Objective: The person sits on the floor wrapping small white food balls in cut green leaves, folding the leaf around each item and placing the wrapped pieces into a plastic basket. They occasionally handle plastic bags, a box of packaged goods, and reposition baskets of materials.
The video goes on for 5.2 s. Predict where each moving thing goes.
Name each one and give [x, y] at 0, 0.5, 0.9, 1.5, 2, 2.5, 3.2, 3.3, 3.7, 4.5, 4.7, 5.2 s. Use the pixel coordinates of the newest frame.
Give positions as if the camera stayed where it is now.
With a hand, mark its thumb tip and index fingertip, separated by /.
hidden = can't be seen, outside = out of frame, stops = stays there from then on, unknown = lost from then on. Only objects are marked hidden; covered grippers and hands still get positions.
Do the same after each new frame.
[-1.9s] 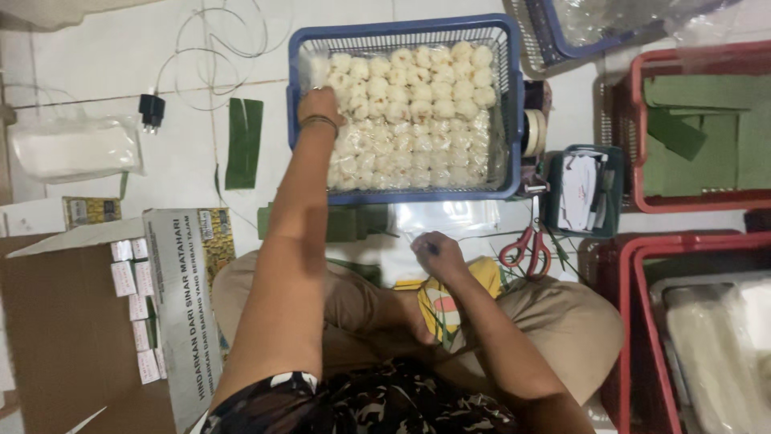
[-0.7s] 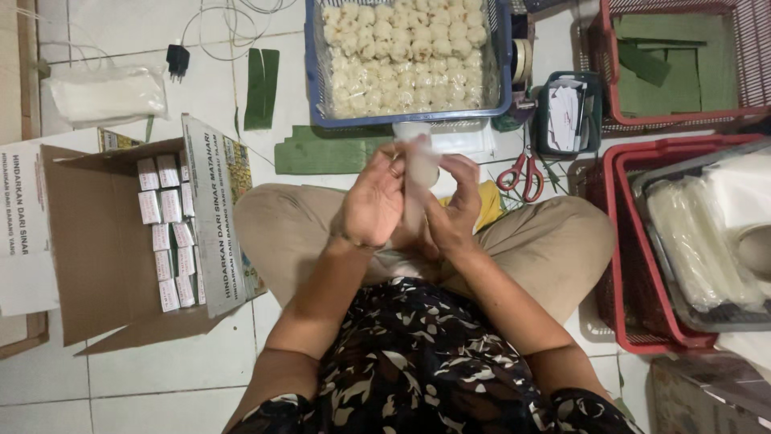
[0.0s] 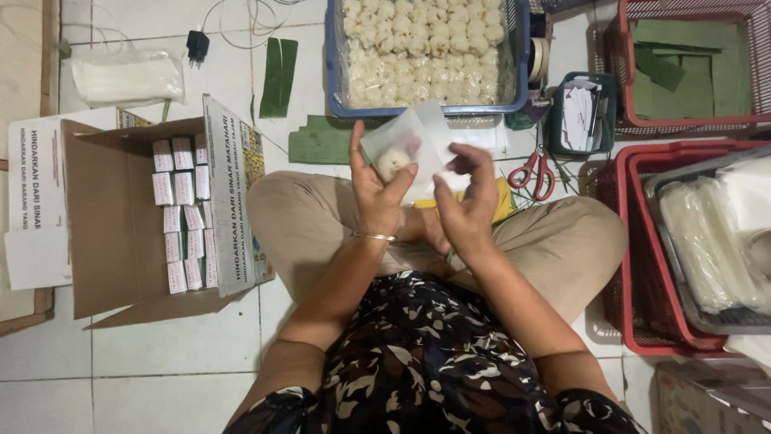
white food ball: [392, 163] [404, 163] [424, 174] [448, 168] [452, 172] [408, 179] [419, 169] [420, 167] [427, 161] hidden hidden hidden
small translucent plastic wrapper: [410, 145] [420, 154] [421, 175] [441, 161] [436, 171] [413, 180] hidden hidden hidden hidden hidden hidden
cut green banana leaf wrapper: [328, 146] [328, 146] [328, 146] [334, 147] [366, 165] [395, 178] [424, 165] [425, 159] [439, 159] [449, 160] [471, 145] [469, 143]
left hand: [415, 170]/[367, 123] [421, 167]/[416, 139] [415, 167]/[419, 148] [303, 141]/[285, 134] [338, 151]/[348, 148] [365, 160]/[410, 146] [431, 172]/[424, 134] [436, 169]/[420, 130] [429, 178]/[419, 128] [415, 152]/[406, 141] [422, 124]/[413, 120] [422, 125]/[414, 124]
right hand: [427, 183]/[444, 148] [426, 183]/[440, 149] [429, 177]/[429, 162] [449, 170]/[452, 156] [452, 176]/[455, 157] [413, 187]/[419, 171] [436, 175]/[431, 162] [442, 171]/[449, 151] [432, 188]/[444, 154] [447, 157]/[464, 153] [468, 136]/[483, 129] [465, 135]/[480, 126]

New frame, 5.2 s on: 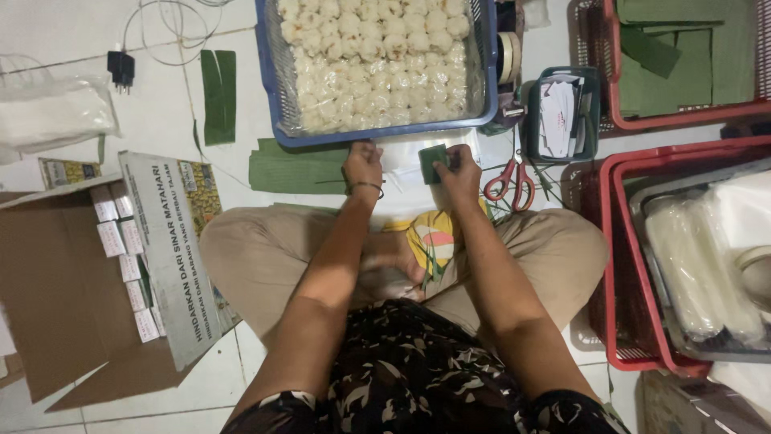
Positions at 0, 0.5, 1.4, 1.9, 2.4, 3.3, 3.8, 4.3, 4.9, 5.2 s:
cut green banana leaf wrapper: [434, 164] [409, 181] [359, 213] [374, 218] [376, 224] [394, 232] [372, 212] [326, 224] [307, 222] [327, 229]
small white printed label: hidden hidden hidden hidden hidden hidden [514, 141] [397, 268] [413, 245] [382, 262]
left hand: [383, 140]/[374, 139] [360, 159]/[356, 157] [339, 215]/[331, 199] [383, 218]/[370, 192] [380, 219]/[376, 197] [398, 224]/[397, 195] [383, 208]/[370, 180] [334, 217]/[317, 192] [312, 219]/[293, 191] [326, 221]/[314, 196]
right hand: [429, 152]/[445, 140] [403, 182]/[408, 155] [375, 215]/[385, 202] [390, 220]/[392, 214] [548, 119]/[559, 114] [545, 122]/[550, 117] [538, 138]/[538, 136] [407, 262]/[395, 255] [411, 230]/[403, 220] [396, 263]/[388, 253]

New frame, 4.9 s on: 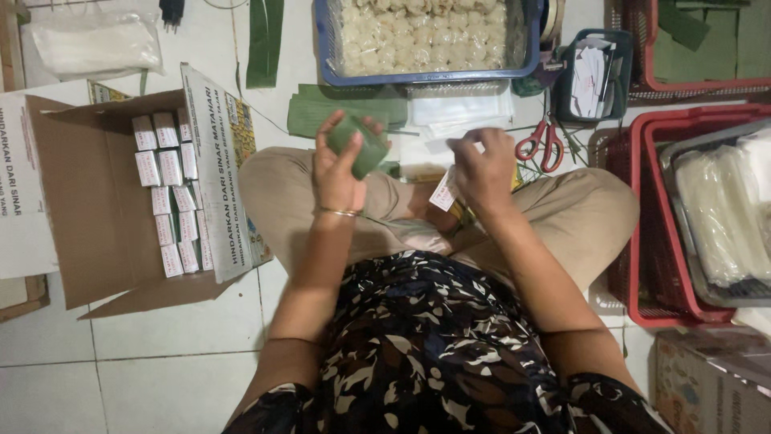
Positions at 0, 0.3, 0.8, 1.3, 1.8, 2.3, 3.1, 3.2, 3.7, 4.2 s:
cut green banana leaf wrapper: [357, 145] [373, 158] [392, 163] [401, 163] [394, 156] [428, 165] [448, 130] [447, 124] [453, 135] [421, 169]
small white printed label: [453, 181] [412, 210] [418, 200] [413, 162] [406, 159] hidden hidden hidden hidden hidden
small white printed label: [442, 195] [436, 203] [428, 214] stops
left hand: [364, 140]/[345, 114] [374, 147]/[362, 125] [403, 161]/[383, 127] [418, 162]/[394, 119] [413, 152]/[393, 125] [417, 150]/[418, 146] [437, 135]/[433, 125] [440, 139]/[435, 129] [444, 155]/[441, 146] [418, 184]/[417, 162]
right hand: [451, 167]/[447, 154] [426, 212]/[420, 202] [435, 199]/[430, 187] [426, 166]/[429, 154] [416, 183]/[424, 141] [520, 91]/[525, 77] [551, 79]/[555, 75] [546, 79]/[549, 78] [462, 140]/[477, 117] [443, 168]/[431, 145]

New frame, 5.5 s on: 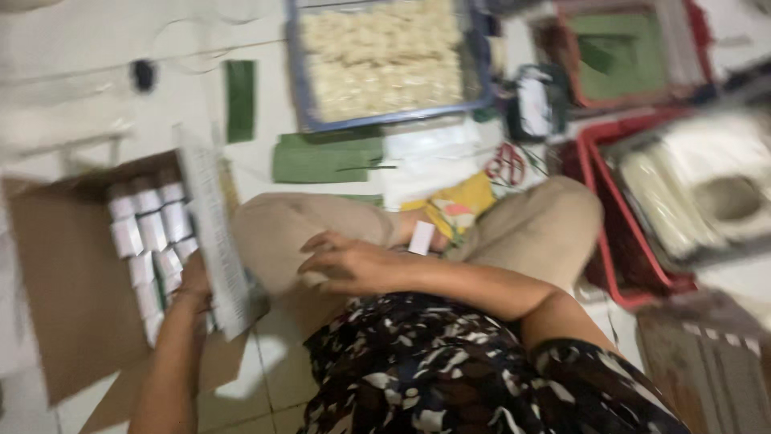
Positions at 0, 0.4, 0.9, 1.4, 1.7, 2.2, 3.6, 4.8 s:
gray basket of plastic bags and tape: [699, 181] [699, 181] [754, 176] outside outside [744, 164] [561, 196] [561, 196]
red basket of large banana leaves: [663, 205] [663, 205] [663, 205] [663, 205] [663, 205] hidden [649, 205] [351, 122]
left hand: [235, 259]/[219, 247] [195, 203]/[165, 179] [478, 185]/[479, 166] [633, 151]/[634, 125] [639, 150]/[627, 137] [575, 172]/[560, 170] [468, 197]/[471, 171] [312, 201]/[309, 174]
right hand: [326, 289]/[306, 269] [516, 193]/[524, 156] [744, 249]/[761, 258] [741, 243]/[759, 253] [749, 248]/[757, 255] [727, 246]/[736, 241] [695, 260]/[690, 268] [676, 234]/[671, 229]

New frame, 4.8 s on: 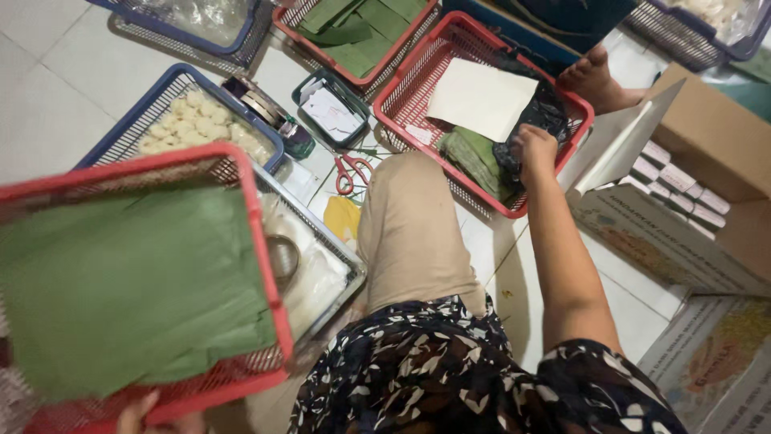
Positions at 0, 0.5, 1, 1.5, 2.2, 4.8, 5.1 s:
red basket of large banana leaves: [127, 295] [119, 342] [172, 301] [151, 320] [166, 294] hidden [279, 169]
red basket with black bag: [482, 115] [482, 115] [482, 115] [482, 111] [472, 114] outside outside
folded white paper sheets: [482, 99] [476, 81] [183, 280] [175, 328] [181, 308] hidden [304, 189]
left hand: [150, 384]/[129, 365] [156, 427]/[143, 430] [209, 393]/[205, 399] [190, 405]/[176, 405] [184, 364]/[168, 353] unknown
right hand: [518, 120]/[514, 117] [500, 67]/[504, 59] [287, 321]/[247, 315] [533, 160]/[566, 145] [509, 164]/[499, 170] [409, 73]/[373, 59] [460, 188]/[434, 158]

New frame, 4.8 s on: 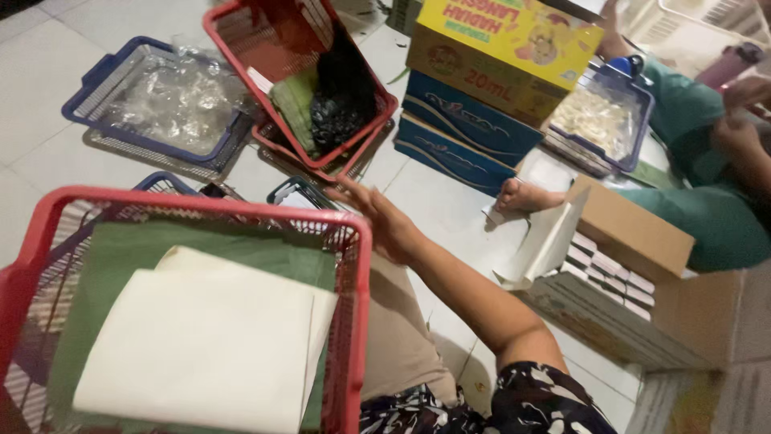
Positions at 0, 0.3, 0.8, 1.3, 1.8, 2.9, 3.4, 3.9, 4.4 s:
gray basket of plastic bags and tape: outside outside outside outside outside outside [292, 362] [342, 316] [337, 329]
red basket of large banana leaves: hidden [250, 278] [400, 220] [442, 209] [427, 221] stops
folded white paper sheets: hidden [273, 296] [393, 236] [433, 219] [421, 232] [418, 236] [418, 236] [422, 221] [470, 158]
right hand: [374, 194]/[342, 179] [423, 292]/[397, 262] [494, 268]/[479, 256] [492, 239]/[473, 230] [472, 243]/[464, 254] [297, 315]/[299, 305] [372, 292]/[370, 279] [422, 240]/[449, 211] [474, 175]/[488, 150]

